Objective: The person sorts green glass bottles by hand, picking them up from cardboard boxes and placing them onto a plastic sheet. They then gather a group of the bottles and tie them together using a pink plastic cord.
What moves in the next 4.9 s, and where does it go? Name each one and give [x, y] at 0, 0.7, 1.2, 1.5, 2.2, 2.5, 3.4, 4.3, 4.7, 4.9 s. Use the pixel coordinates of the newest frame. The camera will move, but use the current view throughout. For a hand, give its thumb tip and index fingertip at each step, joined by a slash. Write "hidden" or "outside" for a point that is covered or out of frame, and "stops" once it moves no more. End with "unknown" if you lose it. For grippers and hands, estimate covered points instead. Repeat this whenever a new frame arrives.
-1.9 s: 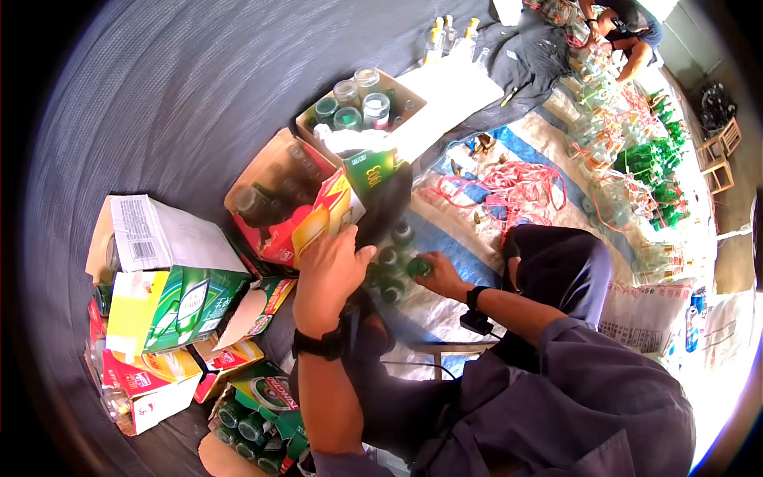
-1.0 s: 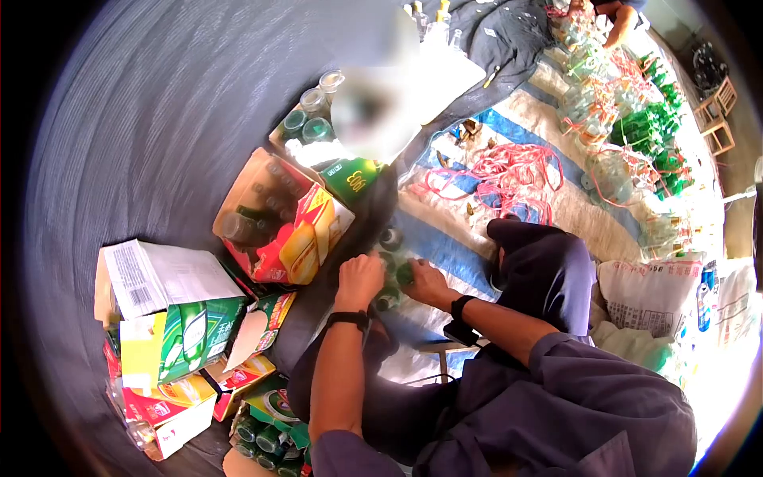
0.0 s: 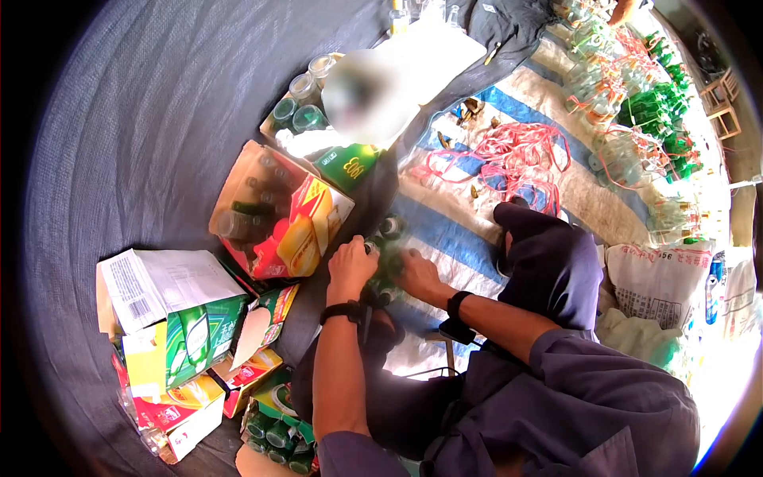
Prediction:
left hand: [373, 247]/[360, 245] [375, 240]/[359, 239] [356, 234]/[359, 245] [358, 237]/[361, 239] [359, 235]/[363, 238] [357, 236]/[359, 240] [337, 242]/[326, 248] [235, 445]/[241, 438] [275, 441]/[266, 449] [274, 436]/[261, 443]
right hand: [395, 274]/[399, 251] [394, 272]/[397, 246] [426, 244]/[420, 260] [419, 239]/[410, 255] [402, 251]/[392, 249] [422, 240]/[419, 260] [419, 257]/[402, 280] [416, 266]/[417, 274] stops

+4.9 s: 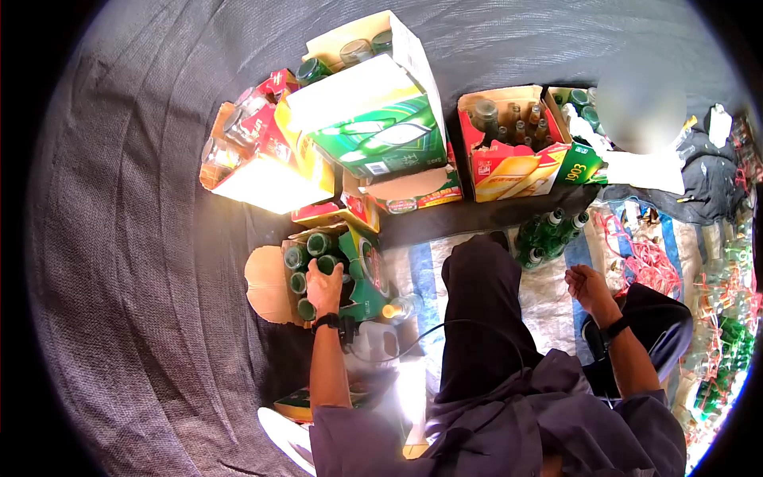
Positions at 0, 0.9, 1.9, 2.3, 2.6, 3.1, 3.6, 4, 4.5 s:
green glass bottle with red and white label: [329, 266] [297, 270] [597, 224] [596, 264] [601, 262] [601, 268] [580, 248] [572, 247] [570, 248]
left hand: [339, 264]/[313, 258] [292, 262]/[268, 260] [594, 259]/[569, 190] [601, 280]/[590, 236] [567, 255]/[560, 227] [543, 237]/[537, 234] [538, 233]/[531, 232] [543, 233]/[536, 230] [545, 234]/[537, 230]
right hand: [581, 262]/[574, 266] [574, 262]/[566, 266] [637, 248]/[601, 249] [653, 259]/[634, 250] [660, 253]/[649, 258] [617, 249]/[617, 258] [588, 235]/[592, 239] [576, 238]/[584, 237] [577, 239]/[587, 238]

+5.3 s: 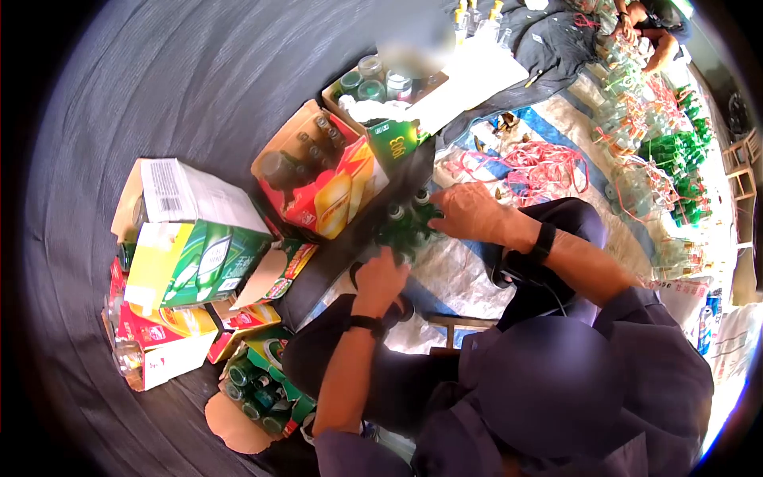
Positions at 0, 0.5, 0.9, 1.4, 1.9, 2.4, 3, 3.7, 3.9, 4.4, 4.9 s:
left hand: [407, 264]/[389, 251] [405, 256]/[396, 251] [406, 258]/[399, 250] [407, 254]/[396, 246] [398, 255]/[391, 249] [397, 252]/[392, 248] [401, 254]/[386, 245] [378, 244]/[354, 219] [382, 247]/[367, 215] stops
right hand: [435, 223]/[446, 208] [435, 232]/[443, 218] [436, 234]/[445, 224] [391, 237]/[395, 221] [372, 240]/[377, 228] [366, 232]/[375, 227] [373, 231]/[378, 220] [422, 192]/[429, 183] [419, 199]/[425, 192] [418, 194]/[419, 193] [417, 193]/[420, 189]

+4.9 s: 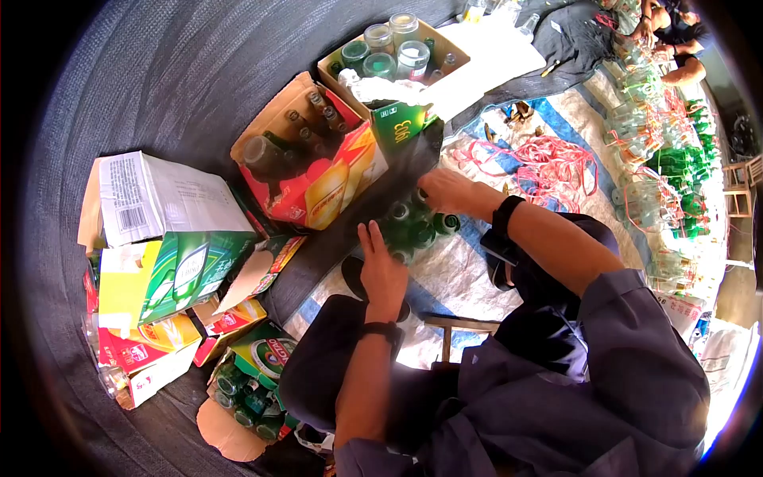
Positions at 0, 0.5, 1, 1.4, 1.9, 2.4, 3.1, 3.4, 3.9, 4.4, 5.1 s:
green glass bottle with blue label: [249, 411] [249, 411] [249, 411] [249, 411] [249, 411] [249, 411] [251, 409] [252, 408] [235, 431] [217, 458] [388, 295]
left hand: [391, 253]/[372, 220] [395, 238]/[357, 228] [404, 244]/[362, 234] [404, 244]/[363, 236] [377, 239]/[344, 245] [220, 360]/[214, 341] [238, 408]/[224, 411] [247, 410]/[231, 411] [229, 438]/[210, 434] outside/[192, 468] [319, 345]/[320, 306]
right hand: [428, 194]/[432, 189] [450, 220]/[477, 208] [448, 223]/[454, 214] [449, 221]/[452, 211] [450, 214]/[450, 205] [429, 245]/[431, 229] [456, 231]/[463, 221] [448, 233]/[455, 225] [458, 246]/[461, 235] [433, 280]/[436, 263] [485, 206]/[462, 217]

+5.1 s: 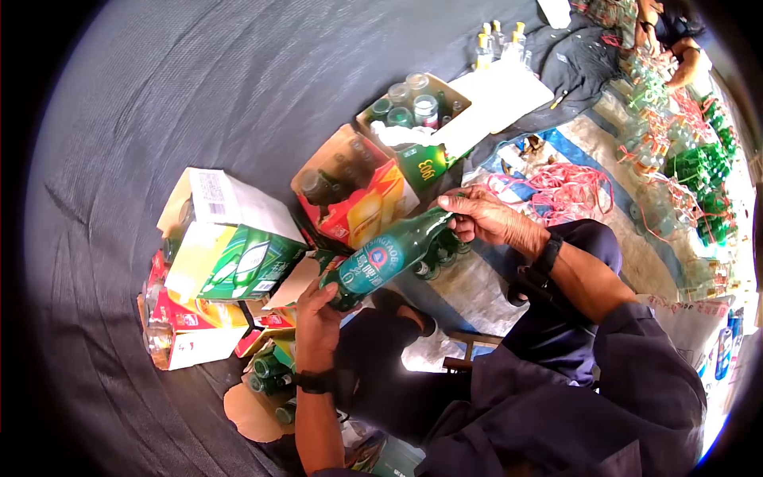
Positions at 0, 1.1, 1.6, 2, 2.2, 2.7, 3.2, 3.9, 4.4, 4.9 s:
green glass bottle with blue label: [384, 258] [470, 255] [462, 254] [465, 254] [467, 250] [473, 256] stops
green glass bottle: [264, 367] [264, 367] [264, 367] [264, 367] [264, 367] [264, 367] [262, 364] [264, 364] [256, 371] [246, 371]
left hand: [333, 284]/[340, 266] [355, 255]/[361, 256] [362, 256]/[369, 257] [363, 256]/[371, 258] [366, 256]/[373, 259] [301, 281]/[311, 277] [259, 367]/[245, 358] [269, 372]/[251, 361] [254, 379]/[236, 373] [245, 381]/[222, 374]
right hand: [443, 194]/[436, 208] [472, 251]/[487, 244] [463, 260]/[476, 250] [467, 255]/[477, 250] [470, 255]/[480, 249] [473, 257]/[479, 235] [484, 245]/[487, 229] stops

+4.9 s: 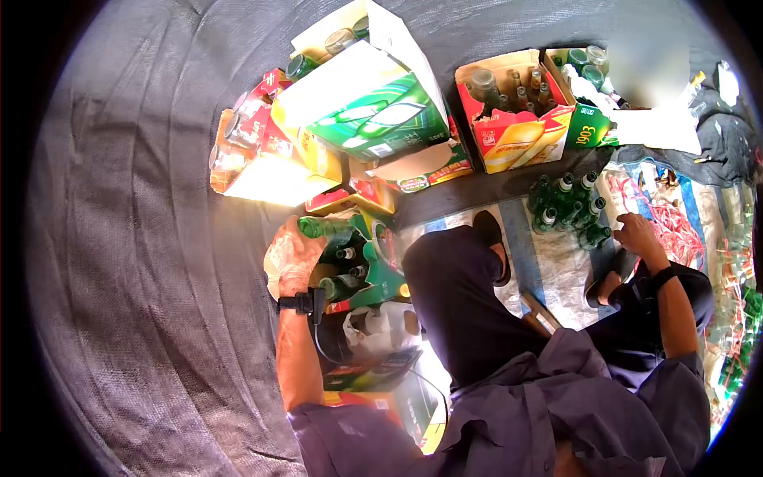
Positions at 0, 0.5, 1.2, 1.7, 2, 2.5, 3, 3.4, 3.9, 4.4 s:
green glass bottle: [325, 228] [320, 222] [528, 186] [566, 237] [578, 255] [571, 238] stops
green glass bottle: [323, 246] [323, 246] [323, 246] [323, 246] [323, 246] [323, 246] [323, 246] [317, 242] [320, 239] [304, 247]
left hand: [322, 238]/[296, 220] [319, 232]/[291, 213] [463, 185]/[457, 166] [489, 199]/[488, 190] [455, 206]/[460, 202] [397, 216]/[405, 214] [398, 247]/[403, 250] [319, 240]/[296, 234] [327, 236]/[306, 231] [296, 243]/[275, 234]
right hand: [617, 232]/[622, 224] [618, 230]/[622, 221] [629, 174]/[599, 188] [609, 224]/[615, 233] [586, 250]/[596, 248] [578, 240]/[583, 240] [568, 235]/[581, 229] [572, 234]/[586, 230] [576, 239]/[589, 233] [582, 243]/[594, 236]

